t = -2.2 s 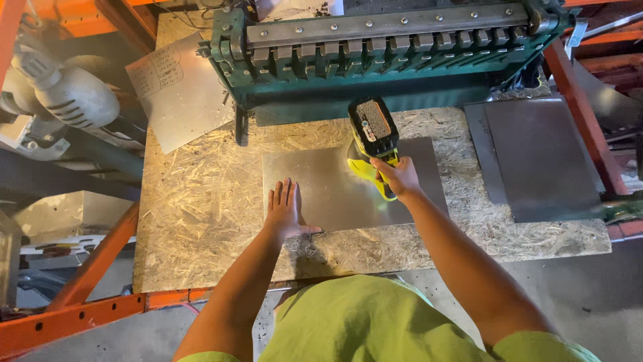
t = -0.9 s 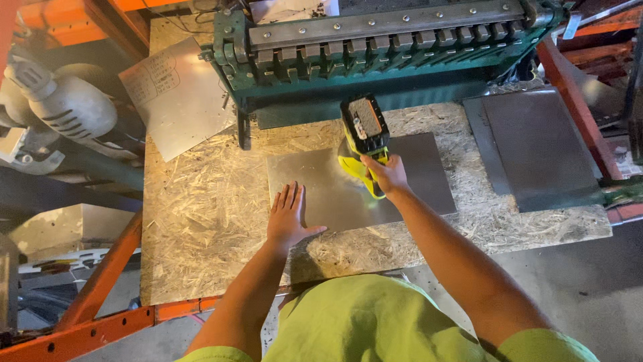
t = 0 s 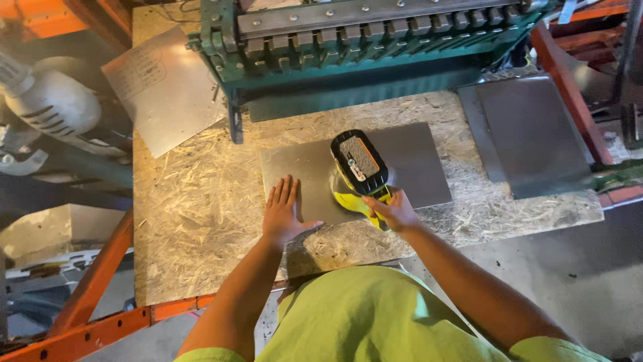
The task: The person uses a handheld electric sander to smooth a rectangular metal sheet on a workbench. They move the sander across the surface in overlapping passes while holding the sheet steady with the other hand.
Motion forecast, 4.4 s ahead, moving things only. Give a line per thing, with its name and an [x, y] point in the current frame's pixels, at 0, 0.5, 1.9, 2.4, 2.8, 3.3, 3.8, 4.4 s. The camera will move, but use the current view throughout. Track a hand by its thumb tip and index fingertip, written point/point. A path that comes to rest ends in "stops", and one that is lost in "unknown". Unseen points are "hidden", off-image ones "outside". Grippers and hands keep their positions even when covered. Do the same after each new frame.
yellow-green cordless sander with black battery: [361, 178] [395, 194] [433, 188] [385, 198] [360, 201] [389, 196] [444, 180] [459, 168]
left hand: [322, 226]/[296, 180] [322, 226]/[298, 179] [322, 227]/[297, 180] [317, 214]/[297, 180] [306, 213]/[299, 182] [306, 213]/[298, 182] [318, 216]/[299, 182] [323, 223]/[300, 182]
right hand: [362, 200]/[369, 203] [396, 217]/[400, 225] [431, 206]/[435, 216] [391, 223]/[396, 230] [364, 224]/[370, 230] [391, 219]/[396, 224] [440, 197]/[445, 204] [453, 183]/[456, 191]

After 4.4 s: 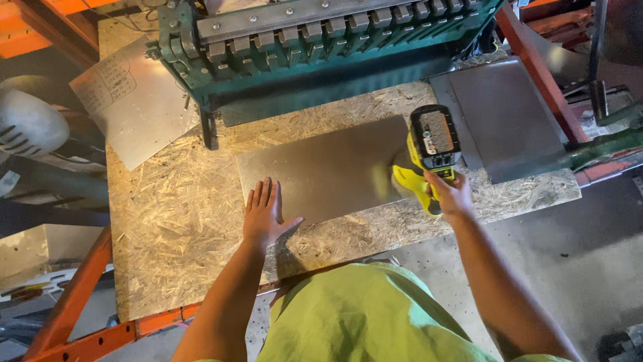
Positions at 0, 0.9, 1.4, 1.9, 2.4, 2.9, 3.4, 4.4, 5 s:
yellow-green cordless sander with black battery: [429, 157] [361, 163] [399, 147] [425, 132] [419, 123] [394, 118] [361, 124] [331, 133] [398, 123]
right hand: [424, 172]/[429, 179] [365, 187]/[372, 197] [398, 165]/[404, 173] [419, 144]/[423, 152] [415, 135]/[419, 143] [394, 130]/[398, 137] [361, 141]/[368, 152] [329, 147]/[336, 163] [395, 137]/[400, 144]

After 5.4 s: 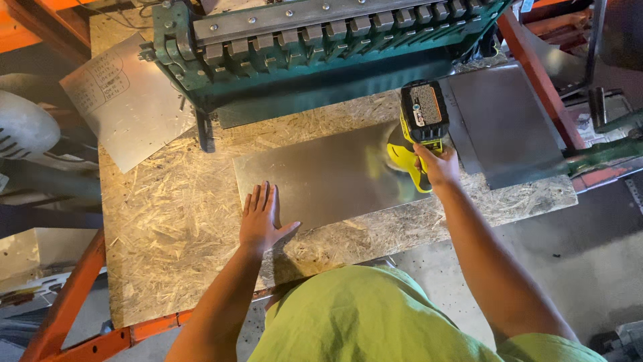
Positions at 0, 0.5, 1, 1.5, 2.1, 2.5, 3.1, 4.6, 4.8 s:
yellow-green cordless sander with black battery: [419, 134] [396, 142] [369, 144] [368, 161] [411, 163] [437, 168] [425, 188] [362, 198] [381, 195]
left hand: [298, 225]/[273, 186] [299, 226]/[274, 186] [299, 225]/[274, 186] [300, 225]/[274, 186] [299, 226]/[274, 187] [299, 226]/[274, 187] [301, 227]/[276, 186] [286, 213]/[276, 188] [285, 213]/[276, 188]
right hand: [413, 145]/[416, 154] [396, 158]/[401, 164] [370, 161]/[375, 170] [371, 183]/[381, 192] [411, 180]/[416, 187] [434, 185]/[437, 192] [424, 205]/[428, 212] [363, 227]/[370, 233] [381, 218]/[387, 231]

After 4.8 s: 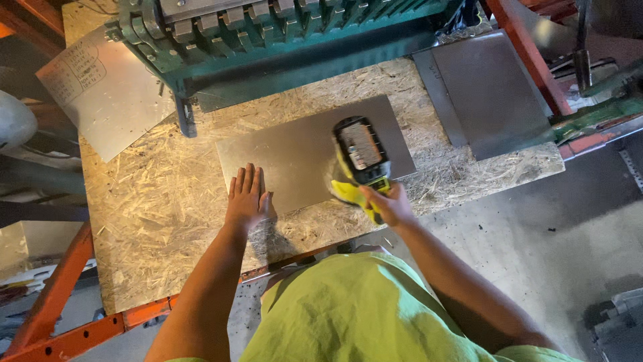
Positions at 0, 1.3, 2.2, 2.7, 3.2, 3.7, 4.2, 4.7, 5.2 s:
yellow-green cordless sander with black battery: [360, 167] [364, 168] [314, 153] [306, 149] [302, 131] [337, 105] [391, 90] [383, 98] [329, 112]
right hand: [361, 190]/[367, 202] [365, 189]/[373, 196] [315, 174]/[323, 179] [309, 171]/[316, 176] [304, 148]/[315, 161] [333, 119]/[341, 130] [387, 98]/[390, 107] [381, 105]/[386, 114] [328, 125]/[337, 136]

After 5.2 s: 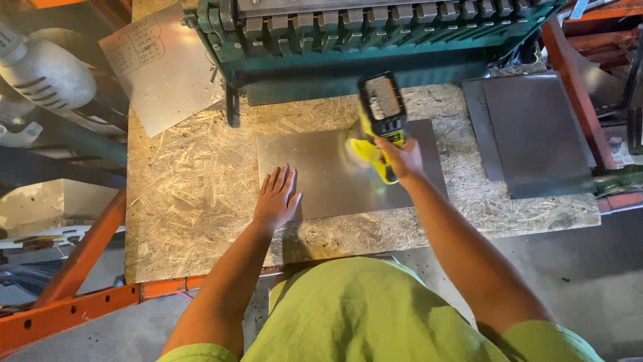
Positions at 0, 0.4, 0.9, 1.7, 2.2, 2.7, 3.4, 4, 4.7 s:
yellow-green cordless sander with black battery: [380, 126] [348, 154] [373, 148] [445, 127] [405, 144] [372, 174] [413, 157] [449, 150] [410, 185]
right hand: [376, 138]/[383, 149] [350, 175]/[357, 186] [371, 168]/[376, 173] [439, 138]/[442, 147] [401, 160]/[406, 168] [375, 197]/[379, 203] [407, 173]/[413, 184] [445, 164]/[446, 173] [409, 208]/[416, 212]

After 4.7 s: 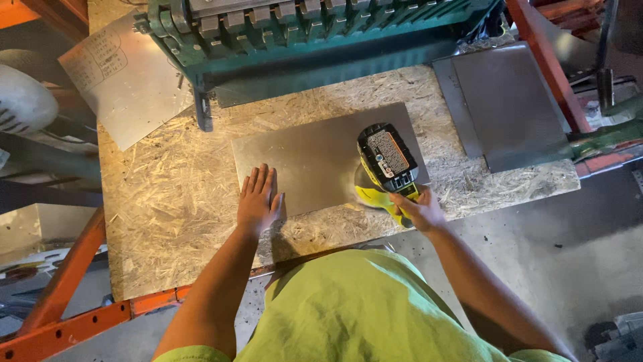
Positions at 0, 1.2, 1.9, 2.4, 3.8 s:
yellow-green cordless sander with black battery: [387, 172] [438, 167] [451, 156] [429, 172] [337, 142]
right hand: [389, 196]/[396, 199] [435, 185]/[438, 193] [447, 170]/[449, 179] [429, 189]/[434, 197] [341, 161]/[348, 164]

